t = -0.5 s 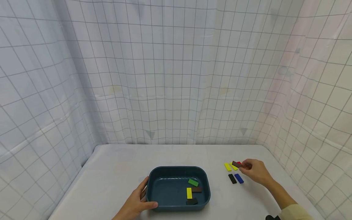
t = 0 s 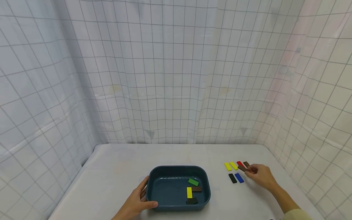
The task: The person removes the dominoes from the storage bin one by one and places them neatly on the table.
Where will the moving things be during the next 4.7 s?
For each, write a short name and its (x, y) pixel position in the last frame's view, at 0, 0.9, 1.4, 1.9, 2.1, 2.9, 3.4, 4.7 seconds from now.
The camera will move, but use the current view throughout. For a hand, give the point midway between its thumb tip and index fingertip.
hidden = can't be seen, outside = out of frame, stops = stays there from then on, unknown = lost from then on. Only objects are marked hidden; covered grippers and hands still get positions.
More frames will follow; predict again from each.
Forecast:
brown domino: (243, 169) (245, 175) stops
right hand: (240, 172) (243, 179) (242, 179) (242, 174) (236, 170) (208, 168) (193, 172) (180, 191)

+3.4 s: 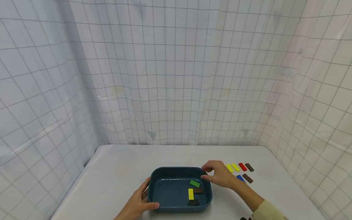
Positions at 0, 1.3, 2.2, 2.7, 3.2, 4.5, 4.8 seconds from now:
yellow domino: (191, 194) (189, 194) (187, 183) (191, 180) (197, 176) (222, 166) (233, 165)
right hand: (195, 174) (182, 193) (183, 183) (187, 180) (193, 177) (218, 168) (228, 168)

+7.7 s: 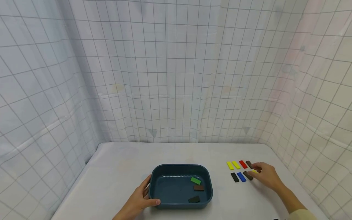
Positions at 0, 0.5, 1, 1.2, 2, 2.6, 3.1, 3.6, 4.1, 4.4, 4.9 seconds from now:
brown domino: (199, 188) (199, 188) (199, 188) (199, 188) (196, 185) (193, 183) (192, 178) (200, 174) (210, 173) (218, 174) (230, 179)
right hand: (243, 170) (221, 165) (198, 169) (191, 172) (188, 188) (184, 186) (183, 180) (191, 175) (202, 174) (209, 175) (221, 181)

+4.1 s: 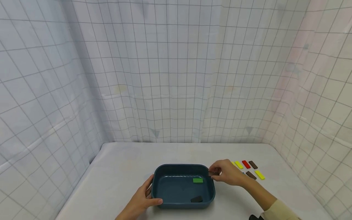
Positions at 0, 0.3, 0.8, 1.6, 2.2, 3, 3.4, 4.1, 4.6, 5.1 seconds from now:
brown domino: (213, 174) (221, 174) (233, 179) (243, 185) (244, 189) stops
right hand: (204, 174) (212, 175) (224, 182) (235, 186) (236, 189) (234, 183) (224, 178) (197, 178) (187, 190) (188, 198)

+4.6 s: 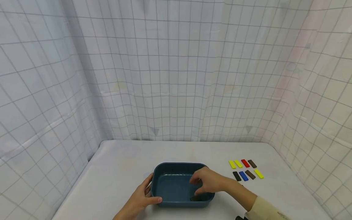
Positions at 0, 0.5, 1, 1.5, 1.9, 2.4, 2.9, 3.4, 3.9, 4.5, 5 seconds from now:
black domino: (196, 198) (194, 196) (192, 192) (192, 188) (194, 183) (201, 178) (216, 175) (231, 176) (239, 179) (246, 182) (249, 185)
right hand: (187, 189) (188, 197) (185, 193) (184, 189) (186, 185) (194, 180) (208, 176) (224, 177) (231, 180) (238, 183) (242, 186)

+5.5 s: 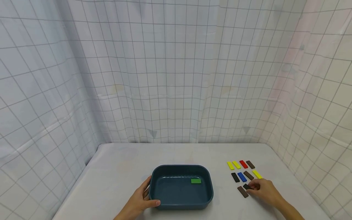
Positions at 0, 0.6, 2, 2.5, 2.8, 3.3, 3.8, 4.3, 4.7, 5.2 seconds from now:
green domino: (196, 181) (196, 181) (196, 181) (196, 181) (196, 181) (196, 181) (194, 182) (188, 180) stops
right hand: (241, 189) (241, 189) (216, 174) (200, 173) (191, 175) (186, 181) (187, 184) (179, 180) stops

